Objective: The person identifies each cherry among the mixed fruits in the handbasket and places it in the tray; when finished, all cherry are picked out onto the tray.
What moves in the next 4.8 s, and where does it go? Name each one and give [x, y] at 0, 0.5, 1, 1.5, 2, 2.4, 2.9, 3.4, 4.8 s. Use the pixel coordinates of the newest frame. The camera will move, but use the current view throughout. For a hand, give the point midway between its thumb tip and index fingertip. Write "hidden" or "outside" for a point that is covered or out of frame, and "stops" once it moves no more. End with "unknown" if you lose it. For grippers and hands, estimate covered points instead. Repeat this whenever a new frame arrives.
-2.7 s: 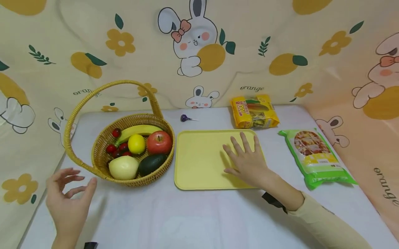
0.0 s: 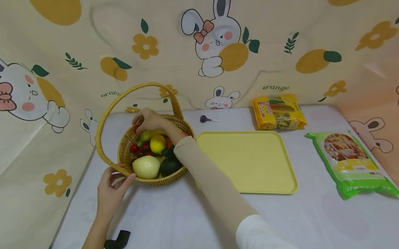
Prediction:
red cherry: [137, 129] [189, 117] [210, 132] [210, 136] [207, 138] stops
right hand: [139, 129] [189, 119] [212, 134] [211, 139] [209, 139] [190, 120] [134, 145] [136, 147] [135, 156]

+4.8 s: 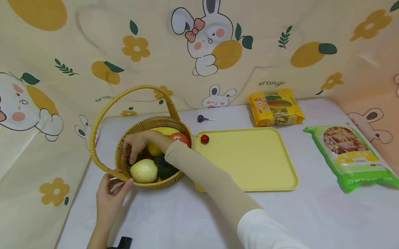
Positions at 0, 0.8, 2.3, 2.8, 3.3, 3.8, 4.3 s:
red cherry: hidden [130, 147] [225, 138] stops
right hand: [132, 159] [134, 148] [226, 139] [217, 126] [159, 127] [133, 149] [139, 150]

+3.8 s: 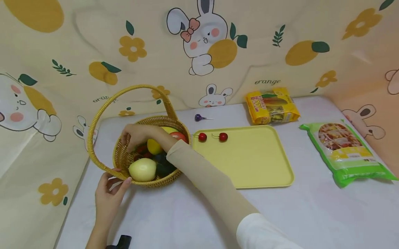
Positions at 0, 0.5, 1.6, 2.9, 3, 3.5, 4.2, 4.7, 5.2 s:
red cherry: [142, 149] hidden [123, 144] [243, 135] [243, 136] [247, 134] stops
right hand: [131, 149] [137, 150] [123, 146] [243, 137] [243, 137] [246, 136] stops

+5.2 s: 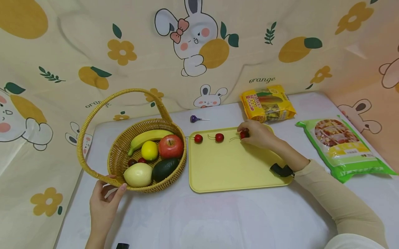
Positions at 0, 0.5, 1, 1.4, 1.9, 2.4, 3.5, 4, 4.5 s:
red cherry: [132, 163] [132, 163] [132, 163] [132, 163] [132, 163] hidden [136, 140] [233, 128] [258, 131]
right hand: [243, 136] [243, 135] [242, 135] [228, 126] [133, 151] [126, 160] [141, 142] [233, 130] [258, 129]

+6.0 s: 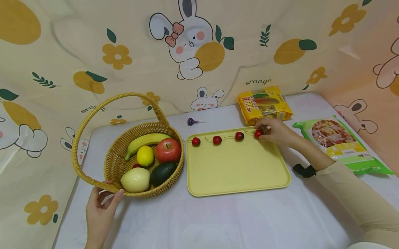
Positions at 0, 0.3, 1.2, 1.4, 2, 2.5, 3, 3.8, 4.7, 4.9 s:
red cherry: [137, 166] [137, 166] [137, 166] [136, 166] [135, 164] [134, 164] [128, 133] [205, 149] [201, 162] [201, 162]
right hand: [260, 134] [258, 131] [120, 164] [124, 166] [142, 167] [138, 166] [128, 137] [204, 149] [201, 165] [200, 164]

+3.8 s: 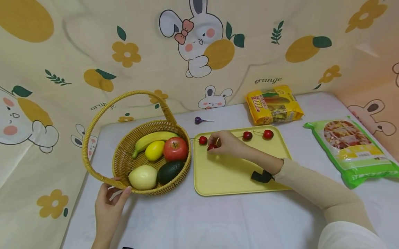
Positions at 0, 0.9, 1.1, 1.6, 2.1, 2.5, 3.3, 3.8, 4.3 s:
red cherry: [212, 148] [208, 161] stops
right hand: [212, 148] [208, 164] [207, 164] [208, 158] [153, 148] [125, 166] [132, 173] [130, 173] [123, 156]

